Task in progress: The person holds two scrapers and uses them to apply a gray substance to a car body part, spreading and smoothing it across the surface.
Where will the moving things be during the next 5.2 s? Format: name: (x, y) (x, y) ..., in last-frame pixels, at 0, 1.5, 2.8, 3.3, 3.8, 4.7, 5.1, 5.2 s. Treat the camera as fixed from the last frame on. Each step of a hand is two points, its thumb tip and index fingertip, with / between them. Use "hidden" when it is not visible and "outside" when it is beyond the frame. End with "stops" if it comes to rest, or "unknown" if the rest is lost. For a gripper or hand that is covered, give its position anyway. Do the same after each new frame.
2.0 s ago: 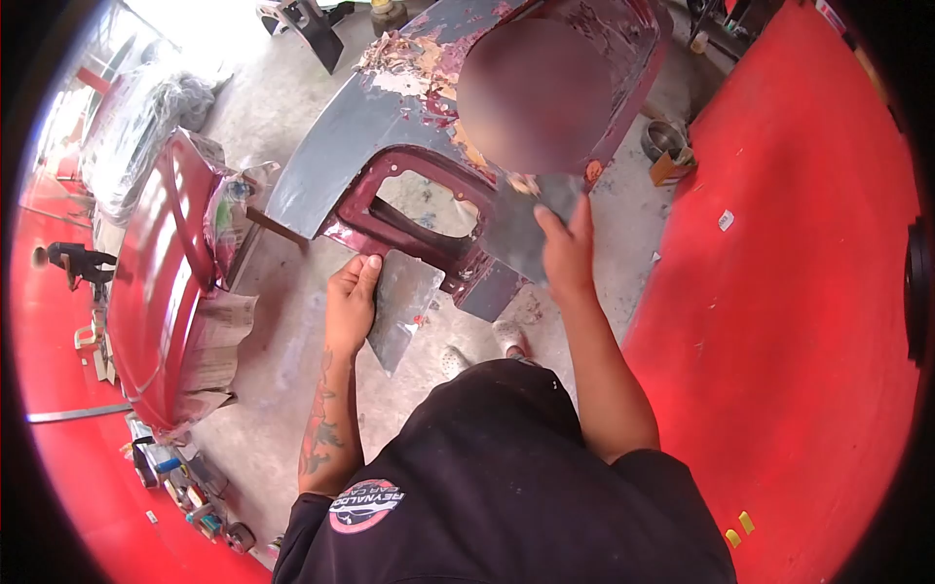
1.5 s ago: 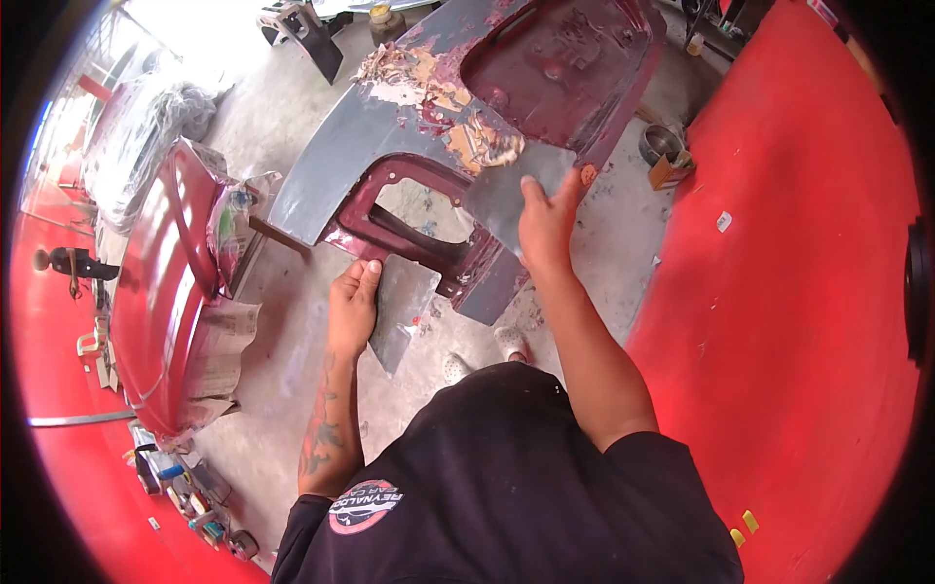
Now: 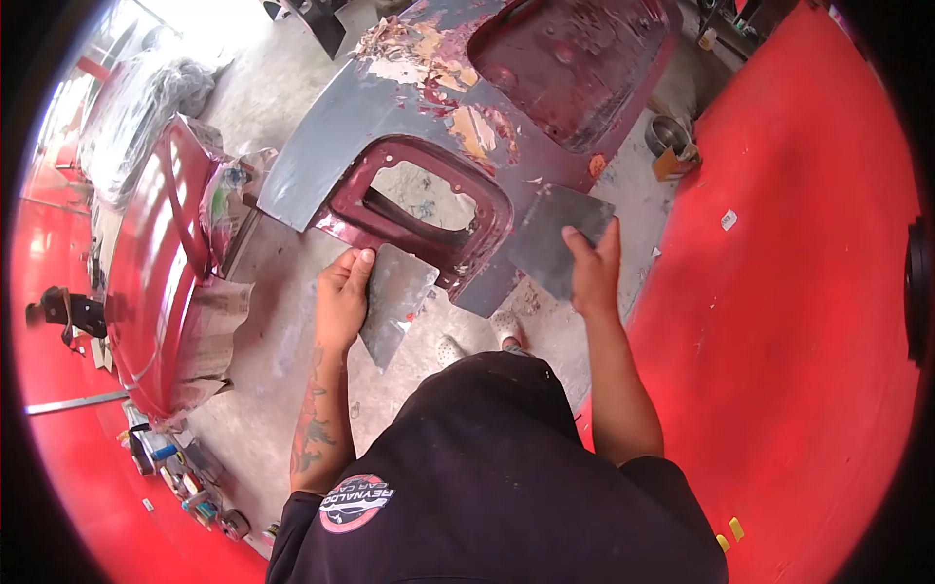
gray metal scraper: (557, 239) (494, 151) (613, 247) (552, 189) (534, 138) (528, 112) (536, 111) (547, 124)
right hand: (567, 228)/(585, 209) (514, 137)/(537, 122) (621, 241)/(650, 237) (563, 177)/(588, 158) (543, 132)/(564, 113) (530, 106)/(547, 68) (530, 109)/(549, 66) (540, 114)/(558, 67)

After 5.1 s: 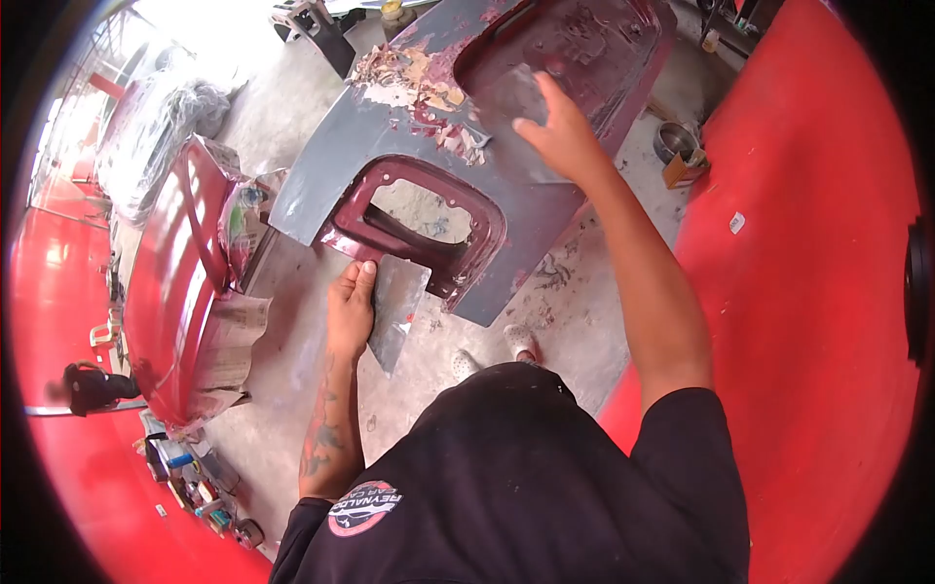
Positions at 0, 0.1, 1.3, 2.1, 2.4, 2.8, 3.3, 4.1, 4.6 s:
gray metal scraper: (522, 124) (533, 137) (509, 175) (494, 218) (475, 189) (460, 180) (466, 189) (444, 160) (432, 166)
right hand: (514, 123)/(532, 80) (525, 127)/(541, 80) (521, 164)/(549, 132) (514, 236)/(472, 216) (493, 213)/(455, 190) (483, 201)/(440, 178) (479, 197)/(443, 178) (461, 184)/(427, 160) (449, 181)/(416, 159)

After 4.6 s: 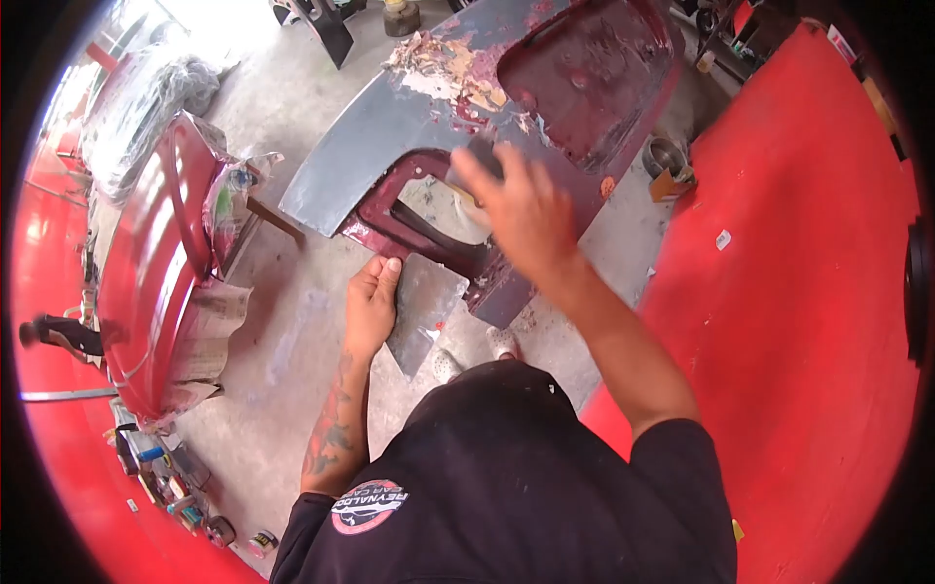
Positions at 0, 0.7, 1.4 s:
gray metal scraper: (479, 165) (454, 168) (450, 162)
right hand: (494, 182)/(465, 156) (475, 190)/(439, 164) (478, 173)/(437, 144)

